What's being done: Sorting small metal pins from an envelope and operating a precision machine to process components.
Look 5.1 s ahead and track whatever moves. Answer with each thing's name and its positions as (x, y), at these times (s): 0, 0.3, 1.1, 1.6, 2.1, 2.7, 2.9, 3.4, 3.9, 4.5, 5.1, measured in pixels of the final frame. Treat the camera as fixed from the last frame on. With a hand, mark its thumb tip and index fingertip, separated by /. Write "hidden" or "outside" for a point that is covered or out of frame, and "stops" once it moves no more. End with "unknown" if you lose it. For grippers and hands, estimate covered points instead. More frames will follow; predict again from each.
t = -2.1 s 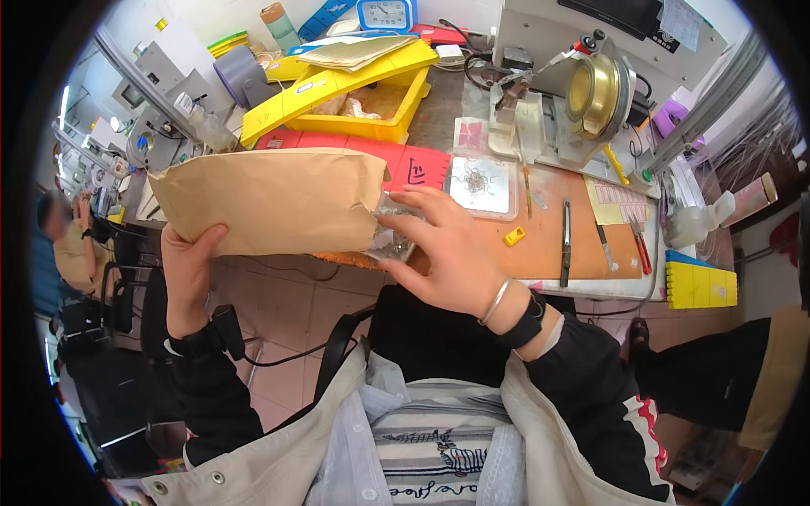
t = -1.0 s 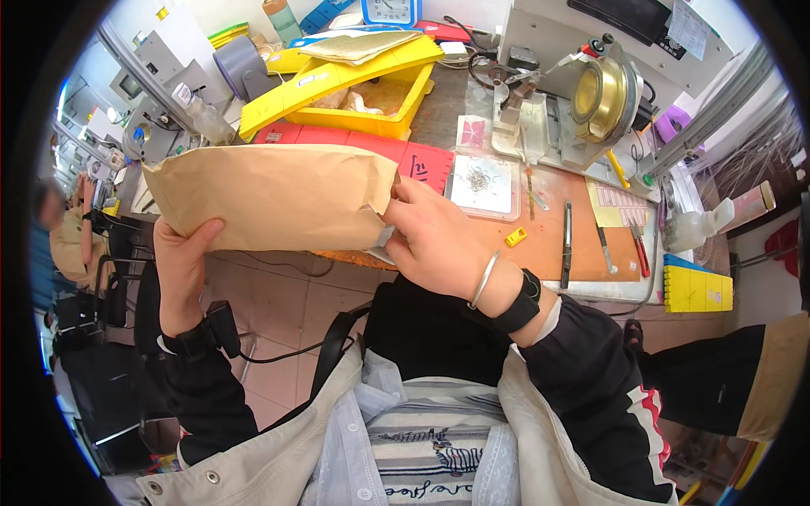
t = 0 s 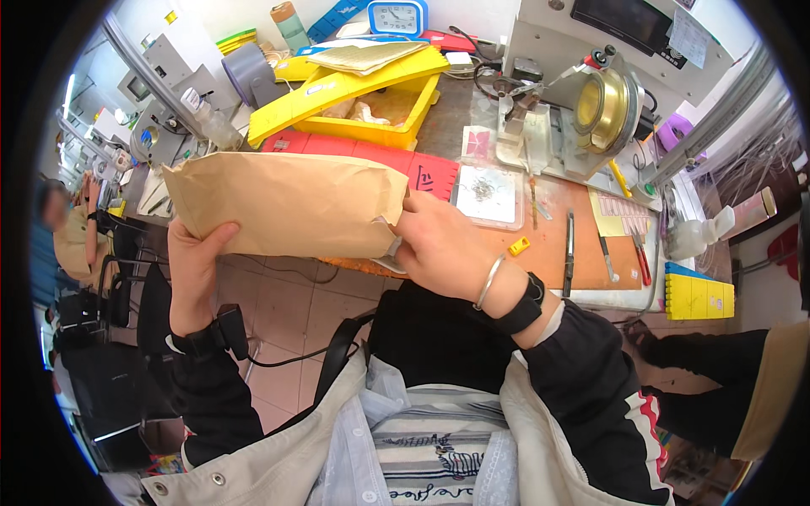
brown paper envelope: (286, 204) (285, 204) (292, 204) (287, 201) (272, 201) (267, 197) (270, 192) (269, 186) (272, 191) (268, 194) (257, 200)
left hand: (232, 226)/(227, 201) (232, 225)/(226, 200) (236, 224)/(229, 198) (231, 224)/(224, 198) (215, 226)/(208, 196) (212, 222)/(206, 195) (213, 217)/(206, 188) (213, 215)/(205, 183) (216, 214)/(210, 190) (211, 221)/(204, 194) (202, 230)/(194, 199)
right hand: (405, 242)/(381, 219) (409, 239)/(383, 212) (421, 235)/(410, 217) (413, 240)/(394, 230) (413, 242)/(392, 228) (419, 238)/(402, 221) (409, 246)/(393, 228) (392, 245)/(393, 229) (408, 240)/(406, 226) (418, 242)/(404, 219) (420, 241)/(405, 224)

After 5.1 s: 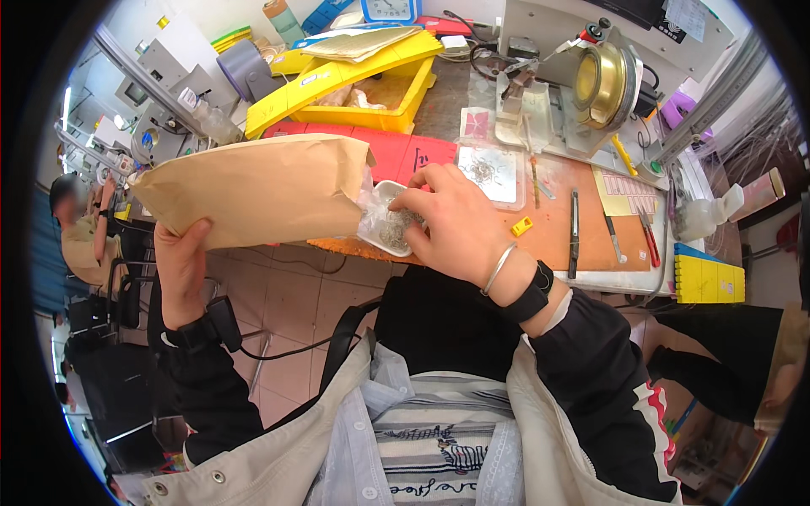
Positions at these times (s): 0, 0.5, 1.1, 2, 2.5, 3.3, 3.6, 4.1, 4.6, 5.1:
brown paper envelope: (257, 191) (245, 197) (259, 184) (282, 190) (260, 184) (264, 157) (253, 151) (258, 142) (253, 147) (261, 148)
left hand: (203, 223)/(194, 193) (190, 230)/(181, 201) (214, 226)/(208, 195) (251, 225)/(249, 197) (251, 219)/(259, 206) (257, 195)/(252, 169) (262, 199)/(249, 168) (263, 193)/(253, 163) (237, 184)/(251, 162) (277, 175)/(280, 157)
right hand: (420, 224)/(404, 207) (421, 222)/(404, 200) (392, 185)/(379, 193) (355, 202)/(362, 162) (336, 180)/(339, 171) (332, 183)/(331, 163) (315, 169)/(316, 158) (310, 153)/(305, 149) (309, 148)/(296, 144) (320, 170)/(305, 156)

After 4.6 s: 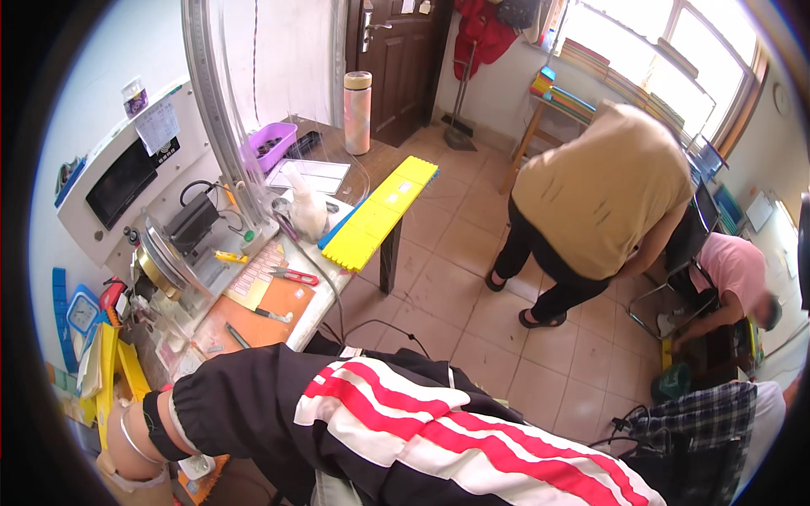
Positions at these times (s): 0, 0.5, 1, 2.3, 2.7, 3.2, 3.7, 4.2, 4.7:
brown paper envelope: (130, 487) (134, 484) (163, 499) (168, 501) outside outside stops
small clump of metal pins: hidden hidden hidden (150, 465) (146, 457) (161, 437) (190, 453) hidden hidden
left hand: outside/(141, 497) (155, 490)/(145, 478) outside outside outside unknown
right hand: (134, 467)/(130, 469) (155, 469)/(145, 468) (168, 473)/(161, 471) (158, 471)/(143, 460) (151, 459)/(139, 446) (167, 438)/(155, 428) (193, 448)/(184, 445) (198, 457)/(192, 451) (198, 458)/(193, 455)

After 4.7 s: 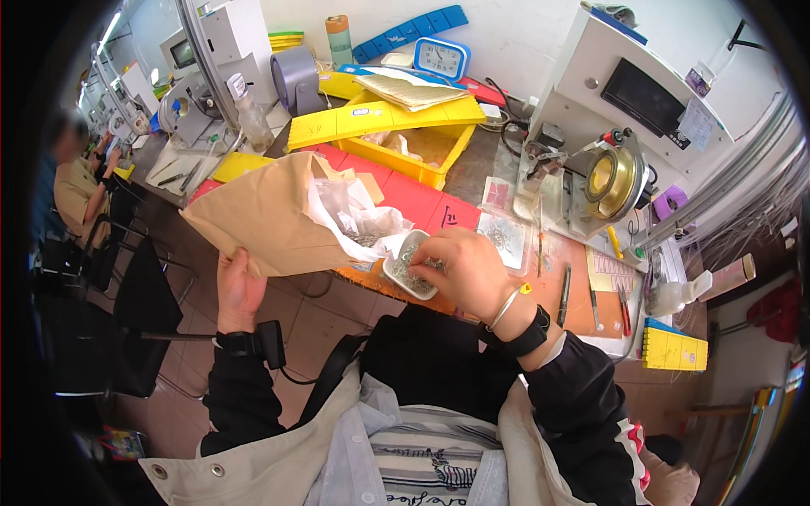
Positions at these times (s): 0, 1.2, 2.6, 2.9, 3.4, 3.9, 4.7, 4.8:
brown paper envelope: (281, 216) (298, 225) (303, 214) (307, 217) (309, 212) (307, 217) (288, 224) (288, 224)
left hand: (240, 248)/(240, 221) (262, 246)/(256, 217) (266, 242)/(263, 214) (266, 237)/(263, 209) (265, 235)/(263, 207) (267, 241)/(266, 213) (252, 251)/(249, 227) (251, 252)/(248, 227)
right hand: (419, 269)/(419, 262) (393, 260)/(402, 240) (399, 242)/(388, 219) (401, 247)/(402, 235) (404, 247)/(402, 234) (398, 252)/(395, 235) (417, 233)/(420, 218) (422, 232)/(423, 217)

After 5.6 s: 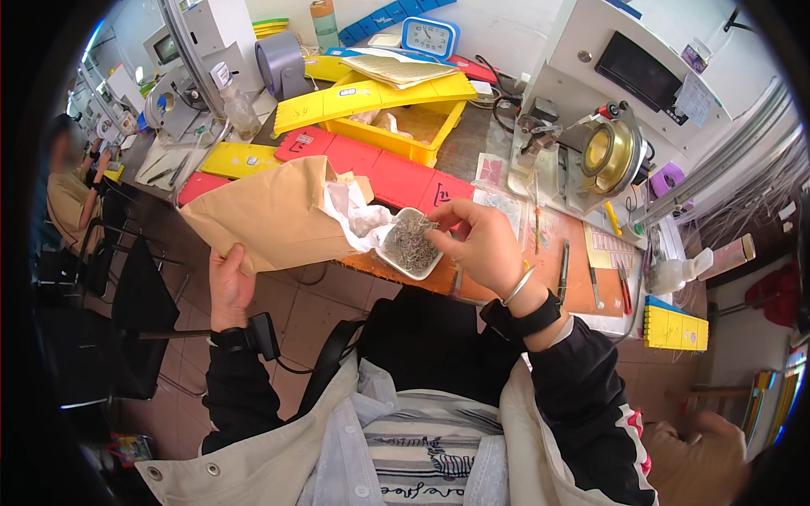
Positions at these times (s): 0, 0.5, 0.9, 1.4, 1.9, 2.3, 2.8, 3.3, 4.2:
brown paper envelope: (276, 216) (274, 214) (273, 213) (274, 211) (273, 211) (274, 214) (278, 218) (269, 216) (263, 192)
left hand: (238, 245)/(234, 221) (235, 245)/(232, 220) (235, 245)/(233, 220) (235, 243)/(235, 218) (235, 241)/(234, 217) (236, 242)/(235, 216) (237, 244)/(236, 217) (232, 249)/(232, 222) (222, 241)/(225, 217)
right hand: (432, 235)/(433, 220) (434, 256)/(429, 231) (431, 252)/(434, 230) (430, 250)/(439, 237) (432, 254)/(429, 243) (422, 251)/(426, 225) (415, 235)/(418, 228) (426, 245)/(423, 236) (435, 354)/(434, 341)

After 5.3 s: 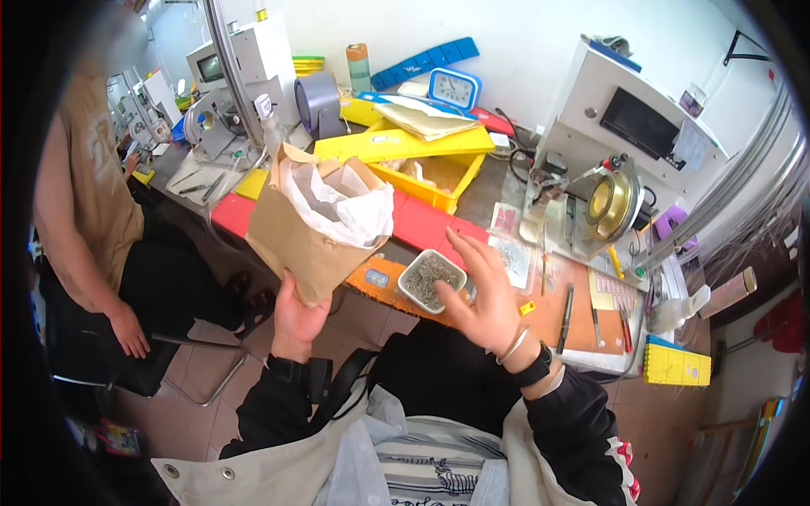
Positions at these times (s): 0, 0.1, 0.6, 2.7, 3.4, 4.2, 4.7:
brown paper envelope: (316, 225) (325, 220) (459, 78) (504, 119) stops
left hand: (279, 269)/(300, 250) (287, 269)/(314, 245) (286, 236)/(292, 214) (394, 294)/(401, 280) (410, 291)/(417, 278) (402, 284)/(389, 237) (443, 327)/(426, 237)
right hand: (444, 283)/(444, 245) (380, 279)/(401, 211) (460, 101)/(463, 92) unknown

